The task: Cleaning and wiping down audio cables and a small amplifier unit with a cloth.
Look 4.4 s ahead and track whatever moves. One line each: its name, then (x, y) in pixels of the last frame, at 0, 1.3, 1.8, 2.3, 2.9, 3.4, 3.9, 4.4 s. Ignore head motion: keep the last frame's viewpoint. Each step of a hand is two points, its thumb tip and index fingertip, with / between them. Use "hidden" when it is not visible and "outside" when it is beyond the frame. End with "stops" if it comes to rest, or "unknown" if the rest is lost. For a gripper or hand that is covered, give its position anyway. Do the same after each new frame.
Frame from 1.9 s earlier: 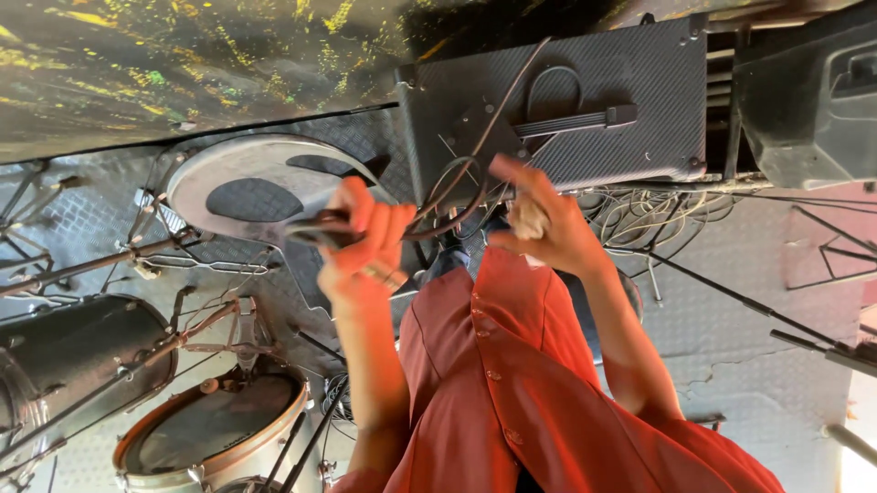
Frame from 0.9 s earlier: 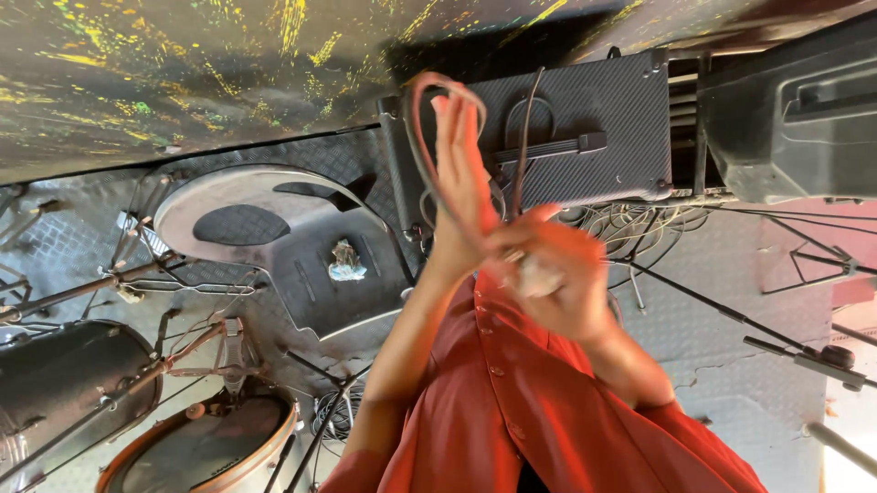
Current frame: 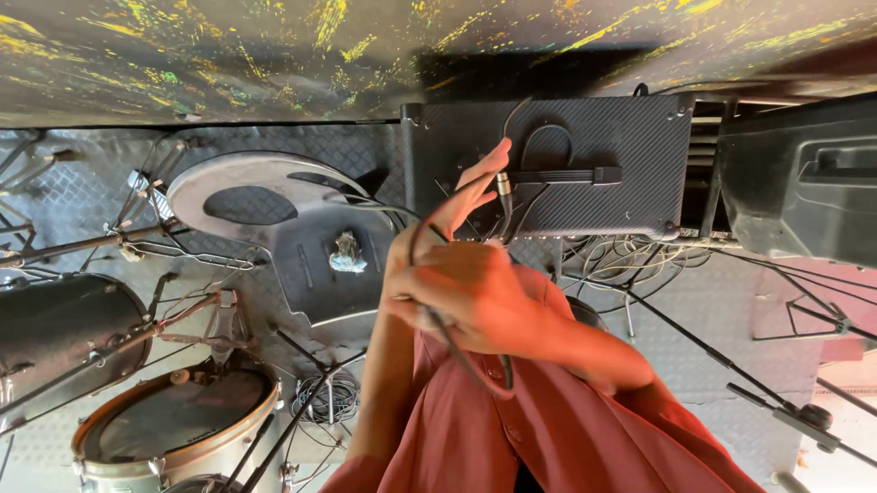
black audio cable: (415, 246) (413, 154) (386, 249) (364, 201) (354, 255) (381, 262) (358, 216) (345, 205)
white cleaning cloth: (433, 318) (489, 208) (477, 214) (428, 219) (422, 280) (445, 270) (504, 155) (488, 230)
left hand: (464, 271)/(507, 161) (430, 200)/(448, 183) (397, 244)/(459, 226) (382, 203)/(419, 186) (436, 222)/(449, 219) (440, 243)/(483, 142) (321, 196)/(401, 198) (351, 171)/(406, 173)
right hand: (387, 306)/(408, 305) (477, 205)/(474, 202) (460, 220)/(456, 203) (416, 216)/(423, 212) (408, 274)/(388, 250) (424, 253)/(421, 250) (483, 152)/(489, 146) (470, 236)/(468, 162)

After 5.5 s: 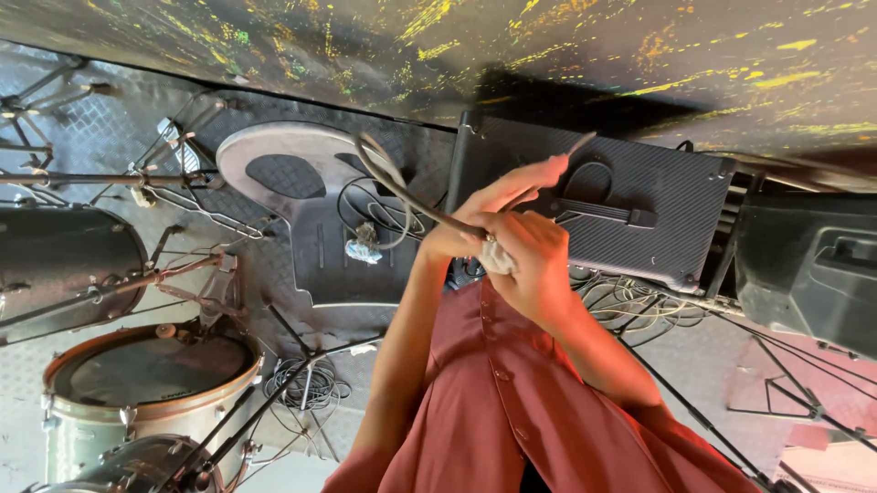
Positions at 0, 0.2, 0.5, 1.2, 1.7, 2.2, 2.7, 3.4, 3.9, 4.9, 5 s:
black audio cable: (432, 212) (427, 205) (403, 205) (408, 227) (389, 253) (399, 251) (411, 264) (424, 249) (487, 250) (468, 235) (448, 238)
white cleaning cloth: (496, 255) (576, 214) (524, 196) (529, 216) (503, 240) (470, 271) (534, 244) (585, 154) (625, 206) (565, 209) (569, 200)
left hand: (466, 246)/(554, 173) (484, 203)/(493, 214) (449, 213)/(414, 203) (433, 213)/(498, 181) (389, 239)/(457, 193) (435, 218)/(483, 182) (521, 256)/(494, 159) (483, 235)/(498, 226) (634, 209)/(641, 155) (536, 198)/(534, 189) (485, 206)/(488, 202)
right hand: (472, 236)/(467, 222) (541, 211)/(546, 154) (512, 193)/(510, 186) (505, 216)/(519, 169) (485, 210)/(477, 186) (454, 252)/(445, 231) (505, 209)/(512, 218) (571, 143)/(576, 141) (620, 155)/(636, 159) (544, 205)/(544, 196) (541, 198)/(544, 184)

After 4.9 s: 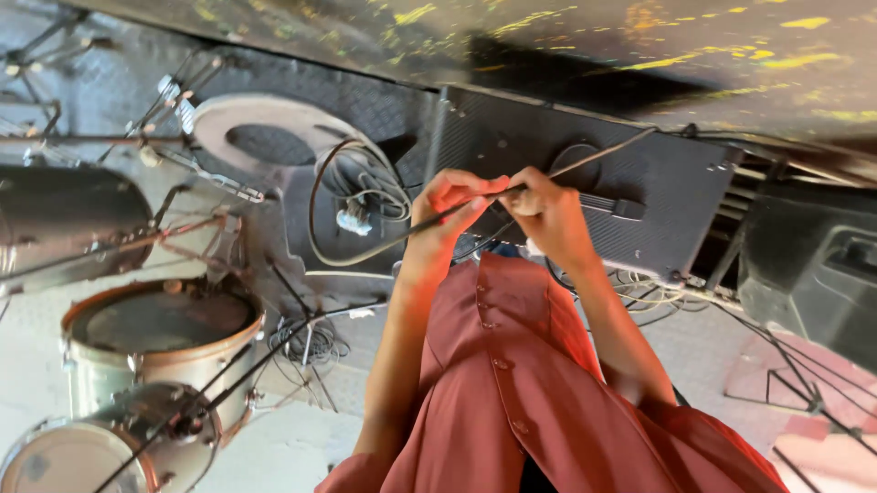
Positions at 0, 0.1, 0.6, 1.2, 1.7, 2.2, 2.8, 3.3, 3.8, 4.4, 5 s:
black audio cable: (418, 229) (399, 230) (359, 198) (414, 223) (495, 261) (623, 272) (739, 317) (683, 307) outside outside (755, 244)
white cleaning cloth: (526, 205) (529, 196) (551, 227) (552, 261) (550, 334) (639, 330) (744, 368) (729, 362) outside (837, 346) (807, 349)
small black metal box: (496, 212) (496, 212) (496, 212) (520, 199) (579, 290) (828, 330) outside outside outside outside outside
left hand: (483, 197)/(486, 185) (436, 200)/(441, 195) (399, 169)/(426, 175) (456, 192)/(492, 190) (544, 237)/(604, 268) (726, 283)/(751, 263) (845, 348)/outside (782, 358)/(821, 309) outside outside (840, 365)/outside
right hand: (506, 199)/(505, 190) (501, 192)/(503, 178) (488, 219)/(546, 162) (526, 214)/(546, 217) (548, 292)/(559, 280) (644, 292)/(651, 279) (754, 337)/(771, 316) (702, 340)/(745, 331) outside outside/(853, 285) (826, 341)/outside

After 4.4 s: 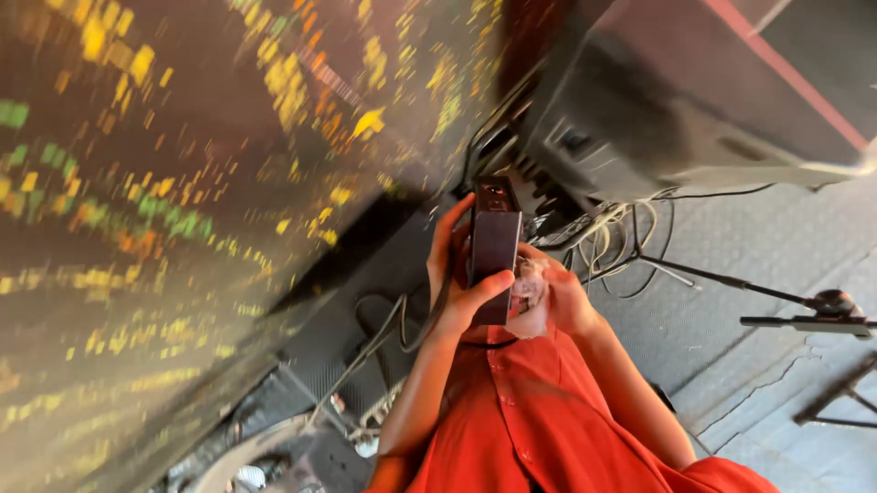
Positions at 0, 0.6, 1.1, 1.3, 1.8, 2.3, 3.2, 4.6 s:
black audio cable: (391, 322) (298, 408) (509, 361) (559, 284) (587, 101) (565, 72) (620, 45) outside
white cleaning cloth: (529, 296) (454, 366) (681, 331) (784, 221) (799, 32) (767, 37) hidden (304, 427)
small black metal box: (495, 253) (410, 361) (650, 262) (758, 131) outside (706, 4) outside hidden
left hand: (515, 276)/(470, 197) (406, 408)/(382, 319) (646, 335)/(648, 187) (714, 177)/(697, 102) (686, 27)/(680, 23) (677, 51)/(643, 77) outside (304, 450)/(272, 411)
right hand: (538, 272)/(503, 245) (442, 361)/(450, 290) (579, 342)/(721, 226) (670, 224)/(861, 106) (690, 71)/outside (679, 76)/outside outside (302, 443)/(291, 414)

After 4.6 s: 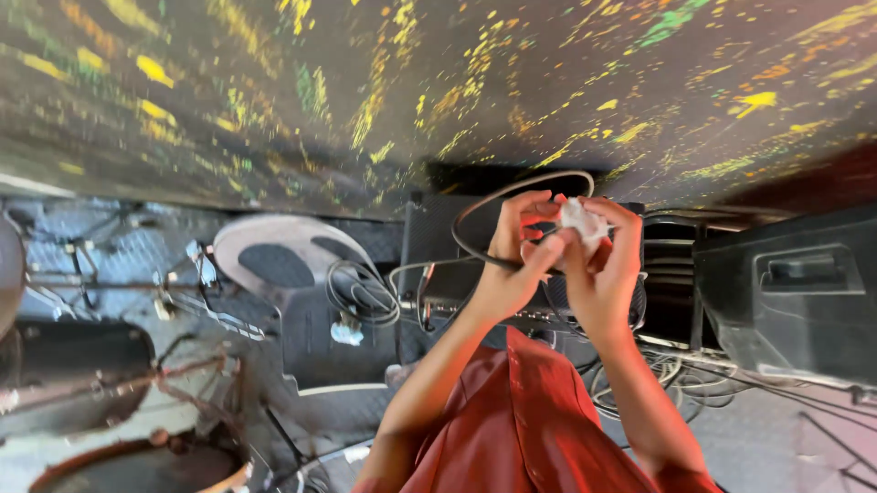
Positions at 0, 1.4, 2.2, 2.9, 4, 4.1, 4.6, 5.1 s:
black audio cable: (473, 249) (405, 276) (360, 268) (399, 261) (552, 255) (518, 241) (508, 220) (489, 277)
white cleaning cloth: (581, 225) (496, 301) (426, 299) (457, 300) (603, 286) (608, 293) (562, 302) (529, 309)
left hand: (564, 239)/(550, 195) (317, 269)/(392, 254) (339, 261)/(398, 215) (398, 262)/(389, 284) (532, 249)/(538, 251) (560, 253)/(577, 254) (641, 273)/(667, 237) (566, 337)/(550, 325)
right hand: (568, 233)/(589, 206) (489, 297)/(489, 289) (417, 308)/(408, 286) (441, 294)/(441, 287) (589, 284)/(601, 285) (584, 287)/(592, 280) (558, 286)/(567, 272) (513, 299)/(524, 303)

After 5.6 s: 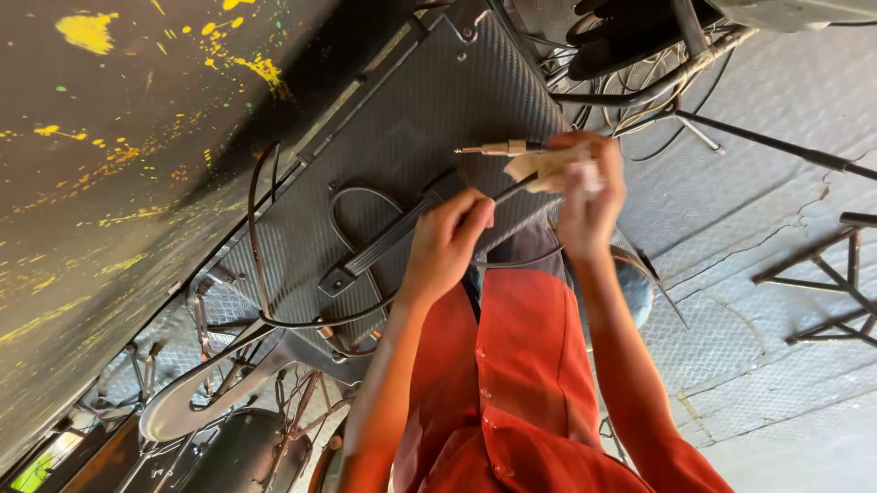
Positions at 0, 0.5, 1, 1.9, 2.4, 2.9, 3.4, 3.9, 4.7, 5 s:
black audio cable: (384, 312) (400, 294) (360, 335) (352, 372) (350, 392) (289, 406) (304, 401) (255, 479) (268, 452) (271, 451)
white cleaning cloth: (555, 170) (521, 190) (511, 202) (479, 237) (435, 283) (432, 299) (396, 320) (319, 422) (360, 396) (348, 386)
left hand: (491, 207)/(492, 224) (489, 218)/(491, 250) (454, 258)/(465, 263) (423, 316)/(428, 323) (399, 337)/(418, 355) (336, 397)/(353, 402) (366, 396)/(373, 394) (343, 440)/(307, 402) (322, 429)/(355, 400) (328, 431)/(344, 375)
right hand: (581, 159)/(559, 143) (527, 188)/(531, 189) (517, 196)/(512, 211) (479, 217)/(488, 240) (436, 273)/(451, 284) (457, 315)/(401, 277) (397, 341)/(384, 325) (316, 466)/(352, 414) (381, 365)/(361, 361) (369, 382)/(337, 381)

